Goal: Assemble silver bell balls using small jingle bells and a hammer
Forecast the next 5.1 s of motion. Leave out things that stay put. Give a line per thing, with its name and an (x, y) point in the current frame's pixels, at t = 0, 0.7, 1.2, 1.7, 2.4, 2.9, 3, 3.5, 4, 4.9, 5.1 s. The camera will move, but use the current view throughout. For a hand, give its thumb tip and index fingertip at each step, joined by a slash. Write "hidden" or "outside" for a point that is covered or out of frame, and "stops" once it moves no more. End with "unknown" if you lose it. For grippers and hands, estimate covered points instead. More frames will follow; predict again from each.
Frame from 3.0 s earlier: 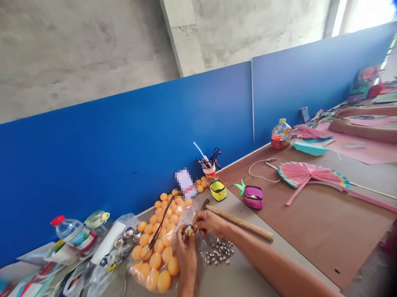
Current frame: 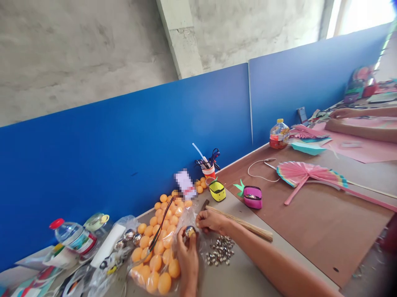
right hand: (197, 228)/(198, 226) (217, 248)/(209, 245) (215, 250)/(204, 245) (208, 227)/(207, 226) (196, 225)/(196, 223) (195, 231)/(193, 232) (195, 232)/(193, 232) (195, 231)/(196, 233) (197, 233)/(197, 232) (195, 226)/(198, 225) (203, 226)/(203, 226)

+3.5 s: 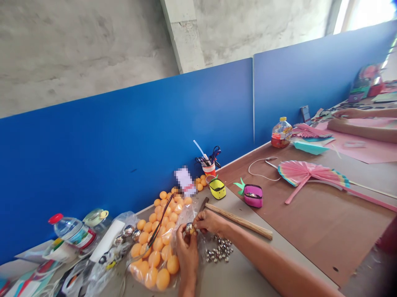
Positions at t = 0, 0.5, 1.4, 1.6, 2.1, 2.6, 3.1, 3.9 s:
right hand: (195, 228)/(195, 230) (196, 230)/(196, 229) (194, 223)/(197, 223) (202, 223)/(202, 224) (206, 231)/(200, 232) (207, 231)/(202, 233) (193, 225)/(194, 222) (195, 229)/(193, 229)

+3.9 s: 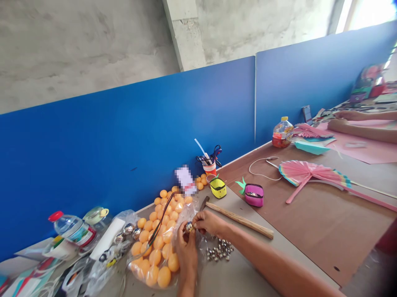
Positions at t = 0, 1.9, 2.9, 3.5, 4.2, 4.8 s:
left hand: (191, 226)/(187, 222) (183, 225)/(182, 222) (190, 225)/(187, 223) (192, 226)/(188, 224) (191, 227)/(186, 224) (187, 224)/(184, 225)
right hand: (195, 227)/(194, 227) (207, 227)/(204, 229) (196, 228)/(195, 228) (196, 229)/(195, 228) (196, 230)/(195, 227) (204, 221)/(203, 221)

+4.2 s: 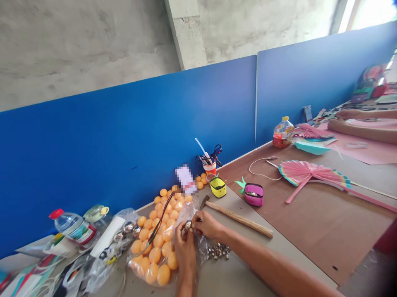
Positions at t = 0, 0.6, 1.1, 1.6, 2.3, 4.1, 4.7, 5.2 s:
right hand: (196, 228)/(194, 226) (203, 220)/(203, 220) (207, 227)/(201, 229) (208, 230)/(206, 231) (196, 216)/(199, 217) (195, 227)/(196, 226) (197, 229)/(196, 226) (206, 216)/(205, 216)

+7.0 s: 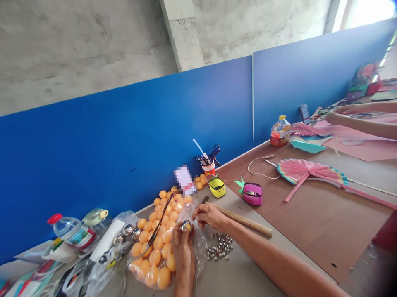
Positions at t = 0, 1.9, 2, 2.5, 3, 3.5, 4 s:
right hand: (195, 219)/(195, 217) (195, 228)/(193, 229) (195, 228)/(194, 230) (195, 229)/(194, 226) (198, 218)/(199, 218) (207, 223)/(201, 226) (215, 232)/(212, 236)

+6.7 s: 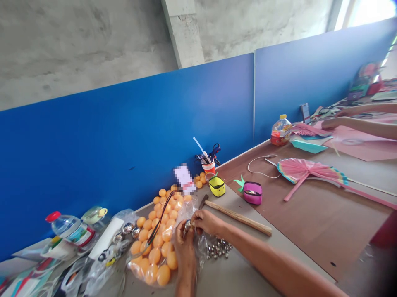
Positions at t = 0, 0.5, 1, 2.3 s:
right hand: (194, 226)/(193, 226) (193, 226)/(193, 225) (192, 217)/(197, 217) (203, 218)/(198, 218)

